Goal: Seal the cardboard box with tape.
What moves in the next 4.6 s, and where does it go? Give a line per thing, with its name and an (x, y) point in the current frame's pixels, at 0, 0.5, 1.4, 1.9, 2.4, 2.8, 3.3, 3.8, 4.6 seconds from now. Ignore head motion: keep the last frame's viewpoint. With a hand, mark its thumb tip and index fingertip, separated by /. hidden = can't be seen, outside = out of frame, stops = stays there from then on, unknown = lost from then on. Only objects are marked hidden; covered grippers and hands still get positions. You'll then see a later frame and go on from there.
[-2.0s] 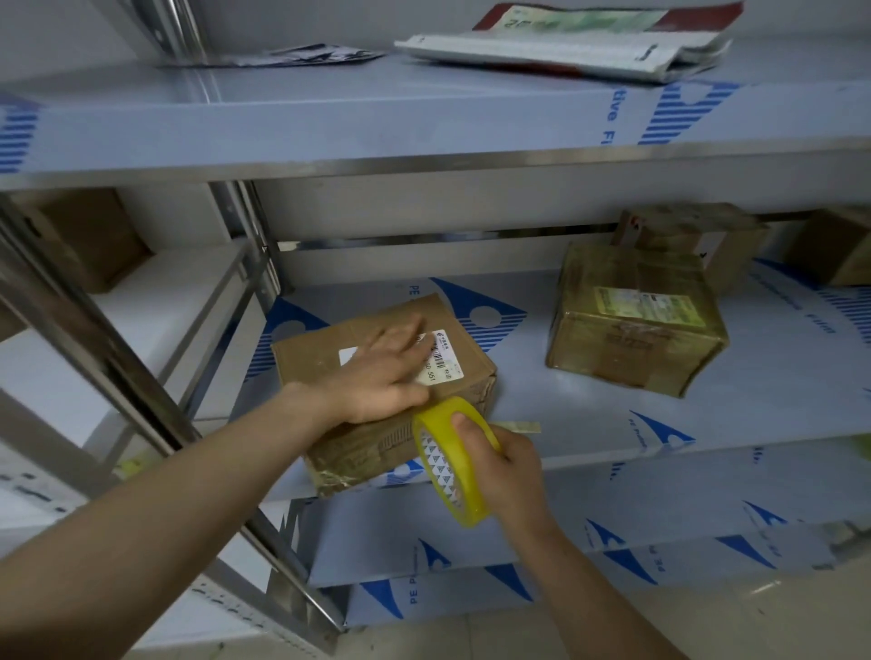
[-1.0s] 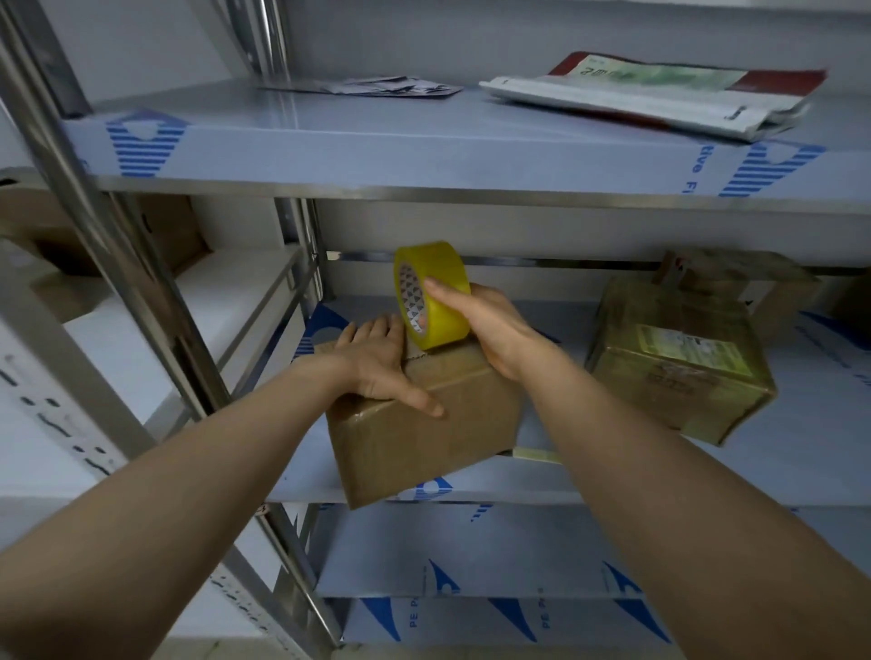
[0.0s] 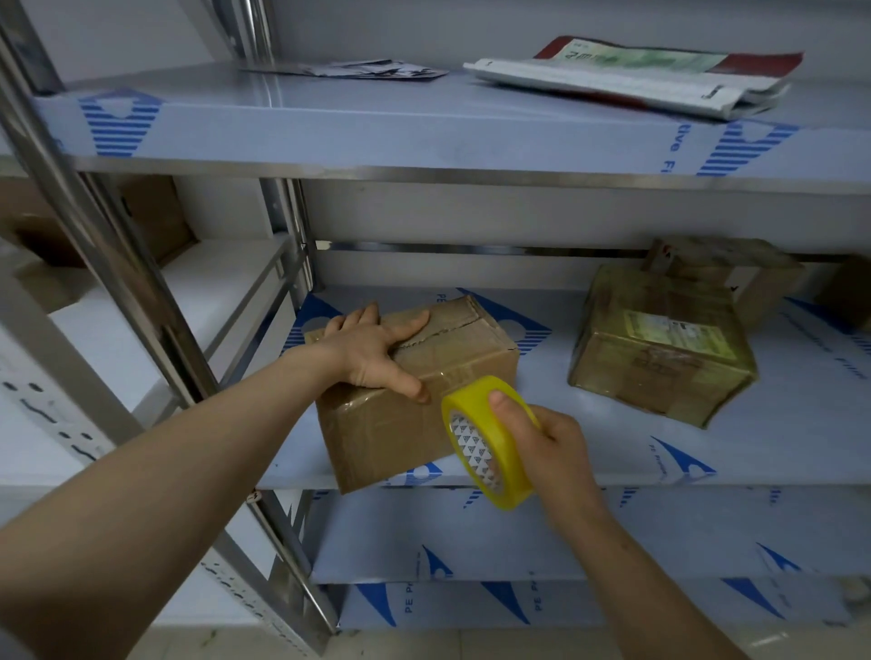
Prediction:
brown cardboard box with white label: (408, 388) (408, 385) (408, 387) (411, 386) (408, 383) (405, 383) (407, 383) (406, 379) (396, 362)
yellow tape roll: (490, 442) (482, 435) (478, 433) (476, 432) (477, 437) (471, 434) (464, 469) (463, 468) (445, 459)
left hand: (424, 397)/(427, 311) (479, 307)/(438, 282) (491, 319)/(446, 282) (452, 297)/(421, 302) (479, 360)/(458, 307) (477, 363)/(464, 309) (469, 389)/(465, 309) (472, 389)/(462, 305) (450, 406)/(452, 425)
right hand: (490, 394)/(503, 440) (477, 388)/(493, 436) (474, 392)/(491, 442) (480, 389)/(478, 436) (481, 392)/(485, 437) (475, 391)/(469, 429) (473, 414)/(464, 450) (463, 401)/(461, 439) (441, 421)/(444, 421)

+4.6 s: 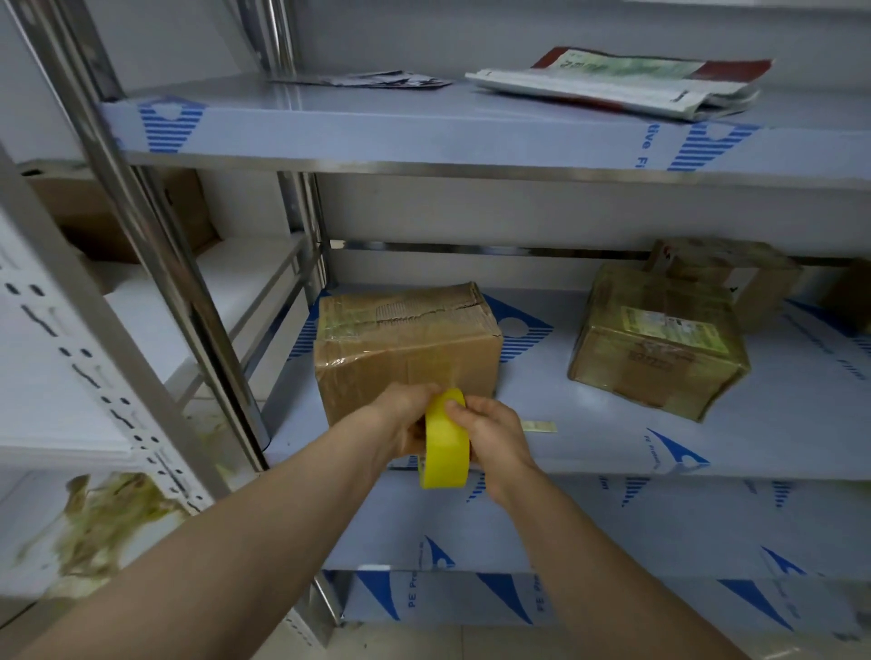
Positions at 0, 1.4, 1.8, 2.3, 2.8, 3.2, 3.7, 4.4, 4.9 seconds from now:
yellow tape roll: (445, 438) (443, 430) (428, 425) (416, 460) (421, 453) (421, 453) (421, 451) (418, 452) (406, 468)
small pale-handled knife: (539, 426) (541, 324) (424, 332) (421, 329) (442, 328) (442, 370) (515, 416) (503, 416) (503, 416)
left hand: (451, 389)/(452, 406) (451, 381)/(438, 389) (442, 373)/(423, 379) (432, 391)/(416, 399) (417, 385)/(415, 397) (415, 386)/(417, 395) (423, 382)/(418, 396) (412, 383)/(413, 391) (403, 401)/(405, 406)
right hand: (442, 403)/(445, 403) (526, 352)/(528, 346) (424, 341)/(429, 318) (417, 337)/(429, 320) (445, 326)/(441, 334) (473, 364)/(459, 362) (533, 424)/(525, 416) (405, 352)/(401, 300) (402, 351)/(402, 296)

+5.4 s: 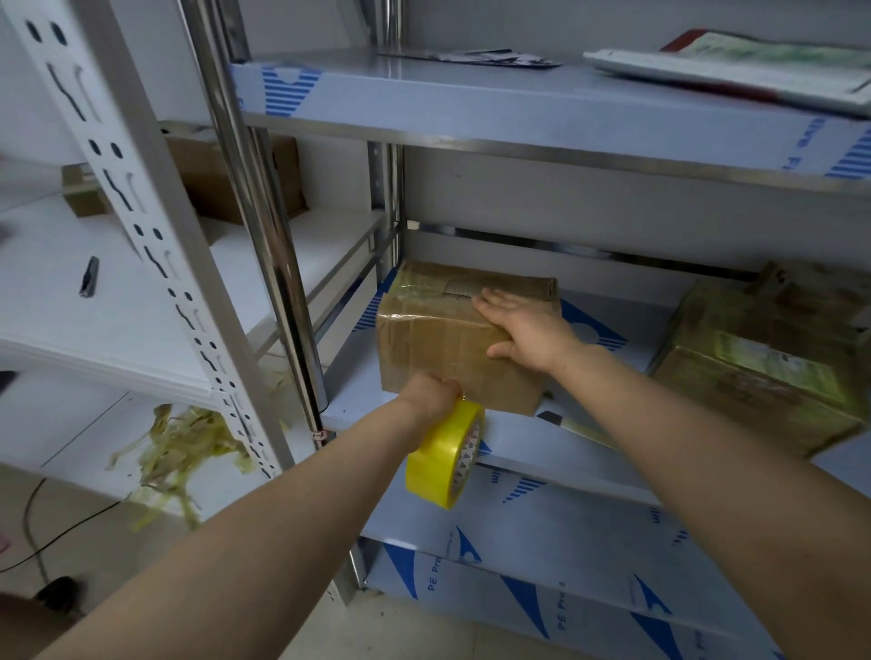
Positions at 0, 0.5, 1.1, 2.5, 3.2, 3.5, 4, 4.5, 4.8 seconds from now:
brown cardboard box with white label: (465, 336) (494, 334) (522, 345) (484, 364) stops
yellow tape roll: (445, 452) (367, 459) (396, 383) (506, 428) (539, 323) (526, 305) (516, 311) stops
left hand: (454, 382)/(458, 388) (389, 380)/(388, 397) (401, 324)/(406, 326) (456, 278)/(419, 288) (472, 234)/(453, 236) (463, 233)/(448, 243) (454, 259)/(441, 266) (453, 263)/(443, 273) (444, 267)/(437, 279)
right hand: (488, 348)/(473, 289) (407, 341)/(424, 291) (506, 362)/(533, 330) (499, 371)/(486, 395) (536, 244)/(534, 285) (519, 228)/(537, 261) (515, 236)/(536, 266) (515, 236)/(535, 264) (511, 237)/(525, 267)

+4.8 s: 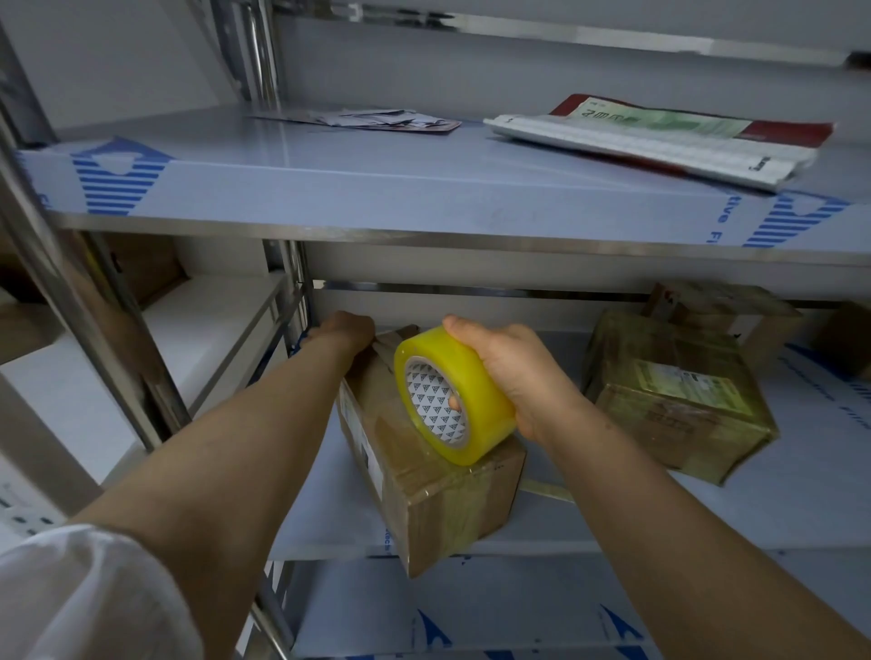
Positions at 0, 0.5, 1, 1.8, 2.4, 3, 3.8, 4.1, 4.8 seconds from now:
brown cardboard box with white label: (429, 456) (429, 456) (428, 451) (430, 460) (443, 477) (439, 468) (466, 471) (455, 438) (440, 425)
yellow tape roll: (453, 395) (450, 394) (454, 391) (459, 388) (461, 388) (552, 525) (518, 579) (514, 540) (501, 521)
left hand: (363, 333)/(357, 346) (372, 308)/(365, 329) (406, 325)/(386, 352) (373, 319)/(380, 310) (393, 400)/(360, 387) (385, 406)/(371, 397) (442, 366)/(415, 320) (493, 358)/(424, 322) (430, 311)/(408, 313)
right hand: (439, 314)/(457, 340) (436, 316)/(452, 345) (436, 310)/(443, 350) (456, 290)/(460, 340) (470, 329)/(455, 355) (528, 440)/(543, 494) (507, 502)/(542, 578) (510, 476)/(543, 557) (502, 477)/(523, 543)

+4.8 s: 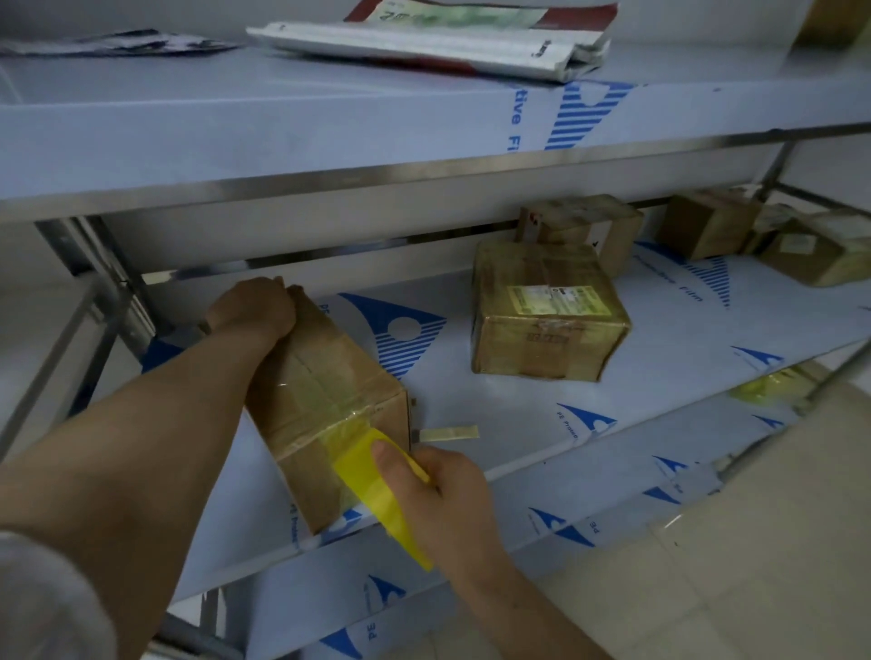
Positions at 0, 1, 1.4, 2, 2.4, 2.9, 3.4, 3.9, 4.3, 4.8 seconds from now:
brown cardboard box with white label: (320, 406) (312, 416) (299, 431) (311, 409) (302, 404) (309, 405) (274, 425) (285, 467) (362, 539) (347, 494)
yellow tape roll: (385, 493) (385, 503) (382, 509) (379, 495) (371, 487) (368, 488) (371, 489) (389, 484) (405, 405) (453, 434)
left hand: (287, 283)/(266, 290) (358, 322)/(289, 293) (376, 369)/(328, 327) (318, 304)/(278, 289) (285, 284)/(245, 310) (299, 299)/(271, 290) (338, 385)/(326, 337) (320, 416)/(297, 367) (286, 341)/(304, 358) (243, 298)/(256, 326)
right hand: (374, 450)/(416, 504) (371, 431)/(416, 502) (369, 432)/(409, 503) (366, 426)/(414, 487) (358, 432)/(402, 491) (359, 424)/(405, 484) (362, 414)/(402, 478) (382, 410)/(384, 437) (372, 344)/(364, 370) (378, 352)/(403, 414)

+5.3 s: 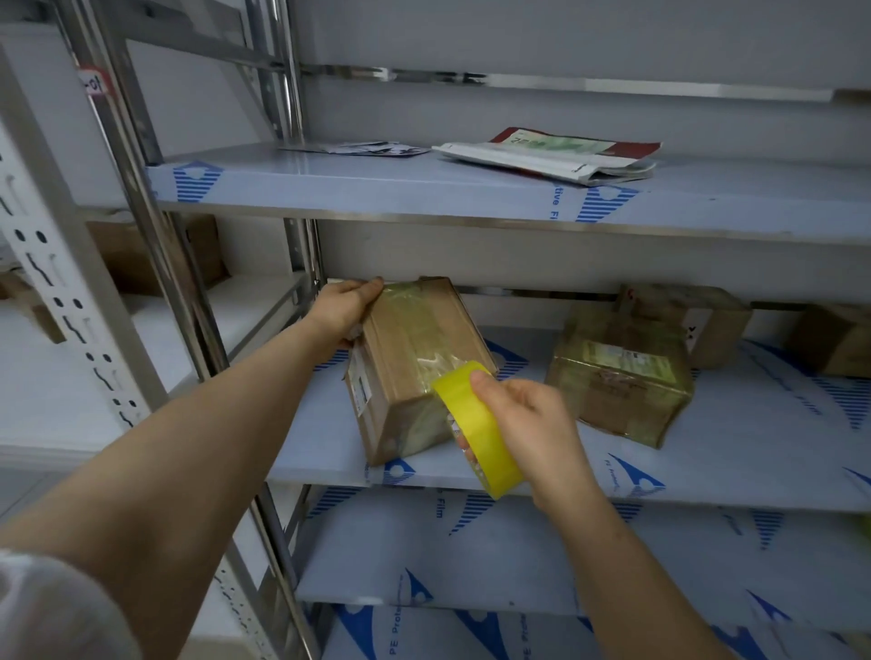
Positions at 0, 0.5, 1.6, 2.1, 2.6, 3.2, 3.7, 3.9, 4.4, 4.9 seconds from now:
brown cardboard box with white label: (415, 367) (416, 365) (403, 362) (401, 363) (395, 382) (394, 402) (396, 421) (393, 420) (390, 407) (392, 404)
yellow tape roll: (479, 429) (464, 458) (448, 409) (435, 401) (434, 367) (364, 286) (356, 313) (396, 353) (433, 463) (420, 472)
left hand: (384, 274)/(380, 284) (385, 275)/(383, 286) (454, 309)/(420, 292) (384, 272)/(376, 285) (346, 275)/(365, 305) (337, 305)/(331, 306) (321, 325)/(332, 338) (319, 324)/(321, 341) (329, 324)/(330, 337) (410, 330)/(366, 313)
right hand: (463, 366)/(474, 420) (459, 402)/(467, 454) (442, 351)/(440, 394) (436, 346)/(444, 393) (439, 365)/(424, 359) (357, 250)/(362, 268) (346, 282)/(353, 303) (368, 297)/(386, 329) (413, 403)/(449, 442) (407, 410)/(436, 448)

